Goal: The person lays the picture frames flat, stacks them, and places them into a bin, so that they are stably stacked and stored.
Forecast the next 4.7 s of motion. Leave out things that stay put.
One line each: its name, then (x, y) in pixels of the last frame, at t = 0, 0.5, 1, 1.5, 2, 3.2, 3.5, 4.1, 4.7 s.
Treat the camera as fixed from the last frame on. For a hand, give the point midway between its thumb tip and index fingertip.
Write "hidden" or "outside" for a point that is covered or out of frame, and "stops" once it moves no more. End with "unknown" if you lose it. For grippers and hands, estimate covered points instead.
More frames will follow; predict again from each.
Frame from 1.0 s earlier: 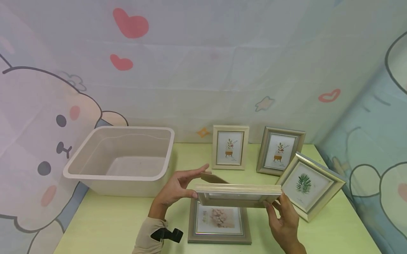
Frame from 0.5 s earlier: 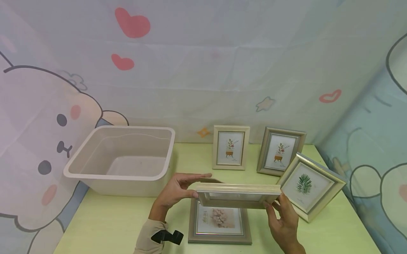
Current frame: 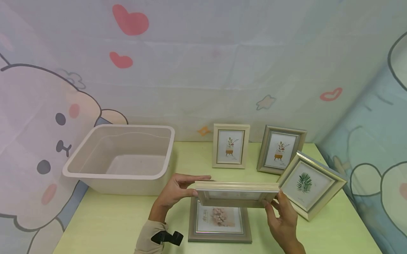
cream frame with potted plant print: (235, 193) (235, 193) (231, 195) (228, 195) (227, 197) (224, 207) (223, 209) (221, 212) (220, 212)
left hand: (202, 182) (199, 182) (198, 174) (198, 173) (196, 180) (194, 191) (193, 194) (192, 197) (192, 198)
right hand: (267, 191) (265, 191) (259, 191) (256, 191) (254, 191) (250, 195) (247, 196) (242, 199) (242, 201)

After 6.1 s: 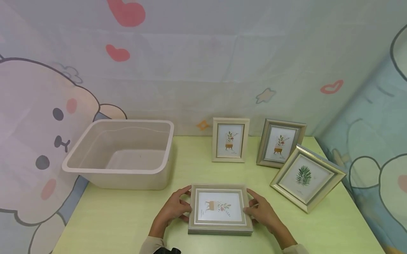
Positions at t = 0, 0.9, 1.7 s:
left hand: (191, 194) (191, 193) (226, 166)
right hand: (242, 195) (248, 192) (281, 174)

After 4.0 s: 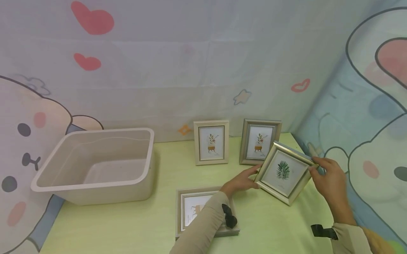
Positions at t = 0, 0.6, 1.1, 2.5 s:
gold frame with green leaf print: (284, 172) (284, 172) (286, 173) (272, 159)
left hand: (255, 172) (255, 173) (257, 174) (238, 165)
right hand: (304, 161) (303, 158) (305, 161) (296, 154)

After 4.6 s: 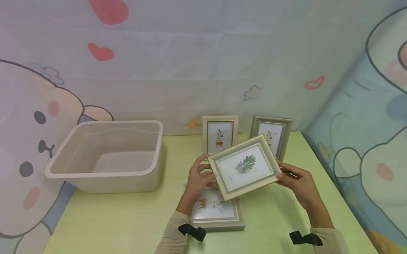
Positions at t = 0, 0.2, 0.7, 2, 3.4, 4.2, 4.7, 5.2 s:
gold frame with green leaf print: (245, 167) (243, 172) (235, 175) (228, 182) (226, 179) (226, 187) (224, 186) (226, 181)
left hand: (211, 163) (209, 163) (203, 163) (197, 166) (194, 170) (194, 177) (191, 171) (191, 163)
right hand: (270, 167) (266, 168) (259, 169) (251, 171) (253, 169) (249, 180) stops

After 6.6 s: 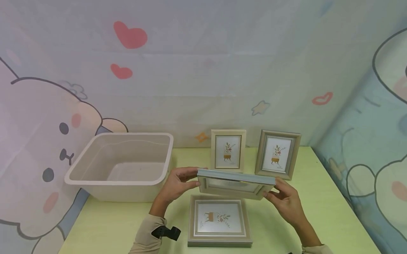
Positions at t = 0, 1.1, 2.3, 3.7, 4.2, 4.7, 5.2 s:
gold frame with green leaf print: (234, 184) (231, 188) (228, 197) (221, 211) stops
left hand: (201, 174) (200, 173) (197, 182) (194, 196) (194, 196) (192, 197) (191, 198)
right hand: (258, 183) (255, 183) (252, 182) (244, 196) (243, 197) stops

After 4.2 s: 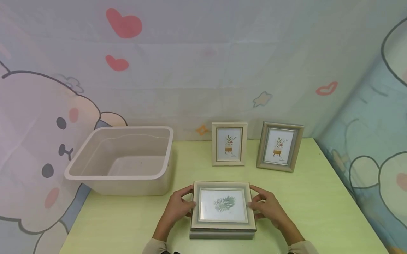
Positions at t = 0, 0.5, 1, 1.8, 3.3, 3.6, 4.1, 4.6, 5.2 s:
left hand: (195, 190) (193, 191) (193, 192) (194, 186) (207, 142) (210, 140) (213, 143) (214, 146) (214, 148)
right hand: (244, 190) (243, 190) (242, 192) (244, 186) (241, 139) (241, 134) (239, 129) stops

